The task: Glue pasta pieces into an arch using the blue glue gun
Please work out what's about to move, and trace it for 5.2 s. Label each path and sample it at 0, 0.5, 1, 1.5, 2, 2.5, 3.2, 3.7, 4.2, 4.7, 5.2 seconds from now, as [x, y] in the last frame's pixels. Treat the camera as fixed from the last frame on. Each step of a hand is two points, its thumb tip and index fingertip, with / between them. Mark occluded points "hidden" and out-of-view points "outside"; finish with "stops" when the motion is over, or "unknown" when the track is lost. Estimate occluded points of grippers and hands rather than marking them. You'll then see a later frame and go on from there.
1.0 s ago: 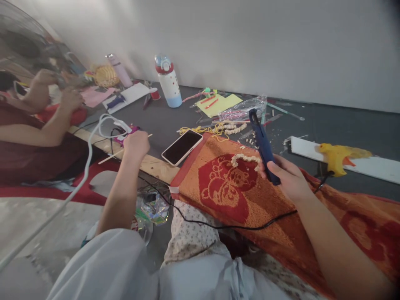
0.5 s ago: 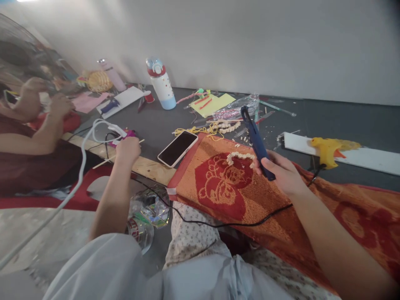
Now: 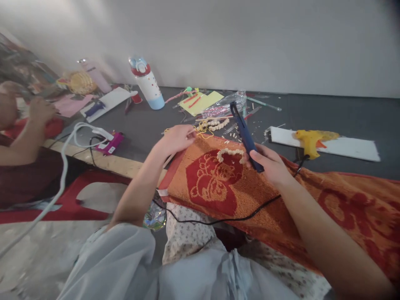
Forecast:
long thin wooden stick: [178, 137] [199, 137] [197, 139] [204, 139] [205, 139] [204, 138] [194, 132] [191, 135] stops
left hand: [191, 139]/[193, 138] [215, 139]/[215, 142] [215, 143]/[215, 142] [222, 140]/[226, 140] [223, 141]/[229, 139] [224, 141]/[226, 140] [215, 134]/[213, 134] [206, 141]/[211, 140] [209, 142]/[212, 142] [211, 138]/[210, 140] [212, 136]/[211, 137]
right hand: [248, 151]/[248, 155] [252, 148]/[252, 153] [253, 146]/[253, 153] [254, 145]/[252, 152] [254, 145]/[252, 153] [254, 145]/[251, 152] [255, 144]/[252, 153] [252, 146]/[251, 154] stops

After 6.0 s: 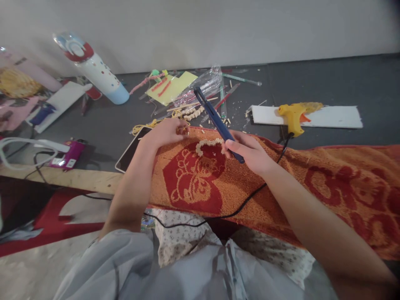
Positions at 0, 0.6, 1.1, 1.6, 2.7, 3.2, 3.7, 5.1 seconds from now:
dark blue pliers-like hand tool: [218, 124] [219, 124] [220, 124] [224, 121] [243, 110] [243, 109] [248, 107] [245, 112]
long thin wooden stick: [162, 133] [162, 132] [162, 131] [156, 129] [150, 133] [166, 141] [167, 160] [187, 169]
left hand: [186, 137]/[187, 134] [185, 136]/[185, 135] [186, 137]/[185, 134] [175, 118]/[180, 123] [174, 130]/[177, 129] [176, 135]/[176, 137] [184, 140]/[177, 146] [186, 144]/[182, 148]
right hand: [224, 140]/[227, 148] [225, 140]/[229, 147] [226, 139]/[228, 147] [229, 136]/[233, 144] [246, 117]/[238, 126] [246, 117]/[239, 127] [251, 114]/[240, 122] [248, 115]/[241, 125]

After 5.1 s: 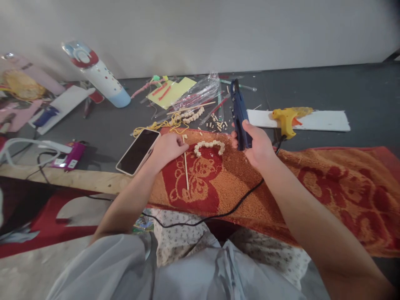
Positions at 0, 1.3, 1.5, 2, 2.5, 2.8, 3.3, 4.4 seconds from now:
dark blue pliers-like hand tool: [240, 115] [239, 114] [240, 113] [226, 116] [210, 126] [209, 130] [208, 130] [207, 133]
long thin wooden stick: [186, 169] [185, 167] [179, 165] [168, 123] [165, 122] [164, 127] [165, 130] [163, 133]
left hand: [185, 145]/[181, 149] [185, 139]/[181, 141] [184, 138]/[181, 139] [182, 102]/[178, 103] [179, 103]/[176, 108] [184, 108]/[180, 115] [184, 118]/[182, 118] [187, 120]/[186, 122]
right hand: [243, 118]/[236, 128] [241, 118]/[238, 131] [242, 118]/[238, 130] [230, 132]/[229, 139] [218, 150]/[214, 134] [216, 154]/[213, 133] [217, 153]/[213, 134] [214, 152]/[208, 139]

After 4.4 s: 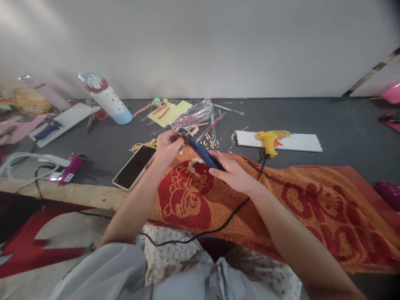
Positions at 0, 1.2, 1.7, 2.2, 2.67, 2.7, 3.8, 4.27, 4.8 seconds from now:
dark blue pliers-like hand tool: [201, 152] [202, 151] [207, 145] [206, 145] [206, 147] [206, 147] [208, 148] stops
long thin wooden stick: [162, 151] [165, 148] [176, 142] [173, 131] [173, 134] [173, 134] [169, 140] [167, 146] [166, 145]
left hand: [184, 140]/[183, 142] [187, 140]/[181, 146] [190, 141]/[188, 140] [215, 155]/[215, 146] [213, 154]/[211, 149] [212, 153]/[211, 149] [183, 136]/[186, 127] [176, 139]/[185, 132] [179, 138]/[186, 134]
right hand: [207, 169]/[202, 157] [208, 169]/[203, 153] [211, 160]/[207, 153] [210, 161]/[202, 151] [208, 161]/[202, 154] [208, 161]/[202, 154] [211, 160]/[211, 168] [210, 164]/[210, 167] [210, 164]/[207, 157]

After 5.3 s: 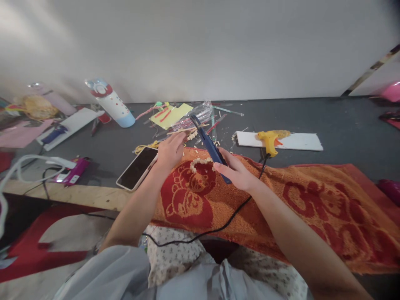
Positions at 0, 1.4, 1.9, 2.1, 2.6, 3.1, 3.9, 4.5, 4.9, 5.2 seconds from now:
dark blue pliers-like hand tool: [210, 148] [211, 142] [205, 147] [205, 147] [205, 146] [207, 147] [208, 151] [209, 150] [208, 152] [206, 155]
long thin wooden stick: [169, 146] [177, 131] [171, 133] [171, 134] [171, 139] [171, 138] [169, 146] [170, 145] [168, 146] [166, 146]
left hand: [180, 140]/[188, 135] [202, 148]/[199, 143] [212, 156]/[213, 147] [213, 155]/[213, 148] [213, 154]/[212, 149] [186, 137]/[189, 128] [179, 141]/[187, 137] [182, 139]/[187, 134] [191, 138]/[191, 132] [188, 141]/[188, 134]
right hand: [212, 163]/[209, 156] [213, 158]/[208, 154] [209, 163]/[202, 152] [209, 164]/[201, 152] [209, 163]/[201, 153] [209, 161]/[208, 161] [209, 165]/[206, 161] [213, 170]/[205, 151] [211, 171]/[207, 156] [211, 174]/[205, 161]

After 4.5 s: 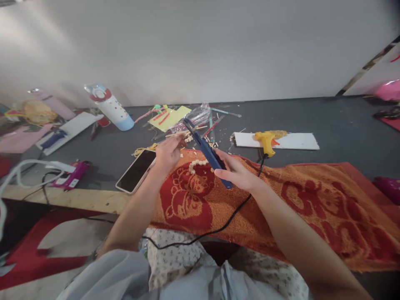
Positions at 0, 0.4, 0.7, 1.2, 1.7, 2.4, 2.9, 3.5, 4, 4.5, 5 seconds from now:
long thin wooden stick: [169, 148] [166, 149] [165, 149] [165, 148] [165, 148] [167, 147] [167, 147] [166, 147] [174, 134] [170, 135] [172, 136]
left hand: [180, 141]/[185, 136] [189, 140]/[189, 134] [186, 144]/[186, 136] [188, 140]/[184, 143] [188, 140]/[183, 147] [189, 141]/[185, 148] [185, 142]/[186, 150] [184, 142]/[184, 150] [204, 151]/[200, 153] [212, 159]/[211, 149] [212, 156]/[210, 149]
right hand: [211, 171]/[203, 152] [210, 172]/[205, 157] [209, 175]/[204, 163] [208, 171]/[206, 157] [214, 174]/[207, 151] [215, 168]/[208, 151] [214, 167]/[205, 155] [212, 166]/[204, 157] [211, 161]/[202, 151] [208, 165]/[198, 152] [208, 163]/[199, 152]

